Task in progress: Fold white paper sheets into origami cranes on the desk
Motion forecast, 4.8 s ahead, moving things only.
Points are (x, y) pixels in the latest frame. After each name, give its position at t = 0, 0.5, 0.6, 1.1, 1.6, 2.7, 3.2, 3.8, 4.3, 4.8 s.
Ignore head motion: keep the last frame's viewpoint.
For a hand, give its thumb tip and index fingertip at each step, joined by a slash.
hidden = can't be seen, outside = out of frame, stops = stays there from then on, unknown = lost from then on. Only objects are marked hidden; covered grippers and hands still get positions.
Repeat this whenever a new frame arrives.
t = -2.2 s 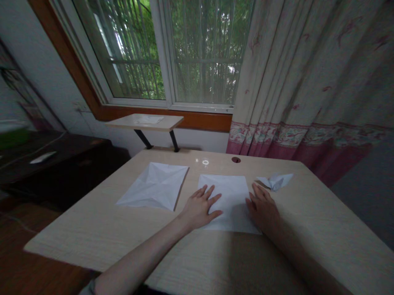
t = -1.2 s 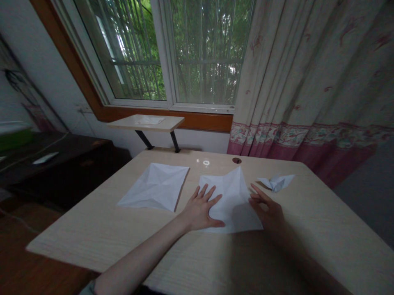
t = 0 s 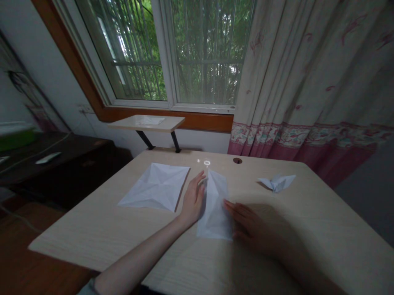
white square paper sheet: (216, 206) (216, 207) (218, 206) (225, 203) (228, 202) (232, 198) (232, 198) (233, 199) (232, 199) (231, 203)
left hand: (203, 187)/(205, 177) (208, 192)/(211, 183) (209, 193)/(212, 185) (212, 199)/(218, 190) (214, 207)/(224, 203) (209, 199)/(219, 193) (205, 195)/(214, 188) (211, 199)/(219, 191) (211, 198)/(214, 190) (209, 199)/(215, 200)
right hand: (233, 233)/(225, 206) (230, 237)/(220, 214) (231, 232)/(221, 211) (240, 215)/(230, 200) (235, 223)/(232, 202) (244, 214)/(235, 210) (253, 203)/(249, 195) (253, 203)/(246, 195) (253, 203)/(249, 193) (256, 204)/(250, 199)

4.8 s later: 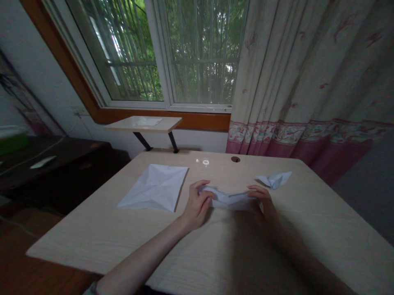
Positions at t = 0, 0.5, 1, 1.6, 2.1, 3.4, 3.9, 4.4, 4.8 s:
white square paper sheet: (230, 201) (229, 203) (230, 204) (231, 202) (229, 200) (227, 193) stops
left hand: (208, 198)/(214, 198) (215, 205)/(217, 203) (216, 207)/(219, 202) (219, 204)/(224, 190) (207, 205)/(219, 193) (210, 194)/(206, 178) (214, 204)/(205, 174) (214, 200)/(204, 175) (216, 199)/(204, 176)
right hand: (254, 201)/(248, 197) (252, 203)/(244, 197) (253, 204)/(246, 197) (252, 203)/(245, 196) (250, 207)/(243, 193) (246, 198)/(245, 189) (242, 208)/(246, 184) (242, 203)/(250, 182) (243, 201)/(250, 181)

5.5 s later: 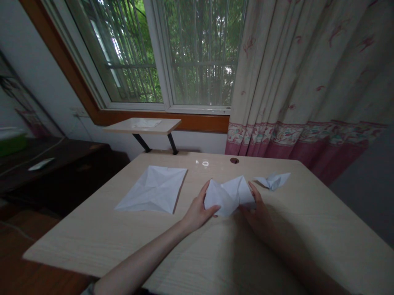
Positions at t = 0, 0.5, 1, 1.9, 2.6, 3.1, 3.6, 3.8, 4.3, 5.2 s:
white square paper sheet: (229, 197) (230, 199) (230, 203) (227, 200) (231, 194) (221, 203) (221, 216) (224, 208) stops
left hand: (220, 207)/(210, 181) (218, 205)/(217, 196) (219, 204)/(221, 202) (218, 192)/(217, 175) (219, 191)/(215, 192) (210, 185)/(210, 189) (215, 191)/(218, 192) (214, 193)/(216, 185) (216, 204)/(225, 199) (223, 224)/(225, 198)
right hand: (241, 203)/(248, 183) (241, 208)/(241, 188) (242, 204)/(237, 193) (243, 189)/(229, 190) (242, 194)/(242, 190) (229, 202)/(231, 194) (230, 200)/(230, 194) (233, 196)/(232, 193) (237, 202)/(230, 197) (234, 207)/(224, 199)

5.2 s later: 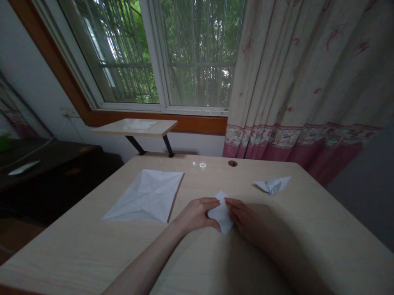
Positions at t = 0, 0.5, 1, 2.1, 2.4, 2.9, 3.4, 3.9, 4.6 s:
white square paper sheet: (222, 213) (223, 212) (224, 212) (226, 211) (226, 210) (224, 208) (226, 206) stops
left hand: (221, 233)/(223, 204) (220, 217)/(222, 206) (222, 215)/(223, 202) (224, 227)/(224, 209) (225, 226)/(224, 200) (224, 226)/(222, 197) stops
right hand: (233, 214)/(222, 205) (229, 217)/(223, 205) (235, 210)/(225, 201) (236, 203)/(233, 201) (237, 202)/(235, 200) (237, 204)/(229, 198) (237, 203)/(230, 200) (238, 201)/(232, 195) (237, 201)/(234, 199)

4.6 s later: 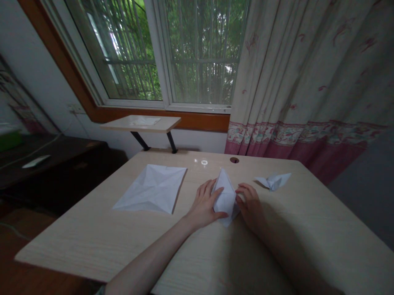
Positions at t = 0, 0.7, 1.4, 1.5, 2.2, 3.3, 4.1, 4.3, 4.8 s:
white square paper sheet: (226, 197) (224, 198) (223, 198) (223, 198) (223, 198) (225, 200) (225, 206) stops
left hand: (225, 218)/(224, 189) (224, 211)/(221, 182) (223, 206)/(216, 179) (223, 204)/(215, 179) (211, 189)/(216, 192) (217, 203)/(215, 186) (217, 194)/(219, 190) (218, 199)/(222, 196) (224, 210)/(222, 198)
right hand: (238, 195)/(235, 193) (233, 198)/(228, 192) (230, 202)/(224, 191) (230, 202)/(225, 190) (231, 202)/(225, 189) (233, 199)/(232, 182) (235, 196)/(231, 186) (233, 198)/(228, 194) (232, 201)/(228, 198)

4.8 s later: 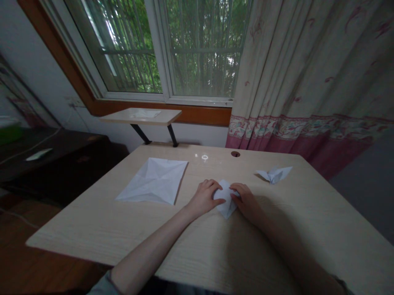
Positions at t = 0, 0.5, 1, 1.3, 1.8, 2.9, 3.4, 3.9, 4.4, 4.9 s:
left hand: (225, 202)/(223, 191) (227, 216)/(223, 191) (222, 194)/(223, 192) (218, 193)/(223, 191) (213, 196)/(221, 188) (214, 188)/(220, 186) (215, 191)/(219, 189) (230, 217)/(223, 193) (221, 200)/(220, 187) (211, 189)/(217, 186)
right hand: (233, 194)/(228, 190) (232, 193)/(228, 190) (232, 194)/(228, 191) (231, 199)/(227, 190) (225, 210)/(224, 189) (235, 190)/(232, 186) (237, 191)/(234, 183) (237, 195)/(228, 184) (238, 197)/(226, 188) (234, 200)/(225, 191)

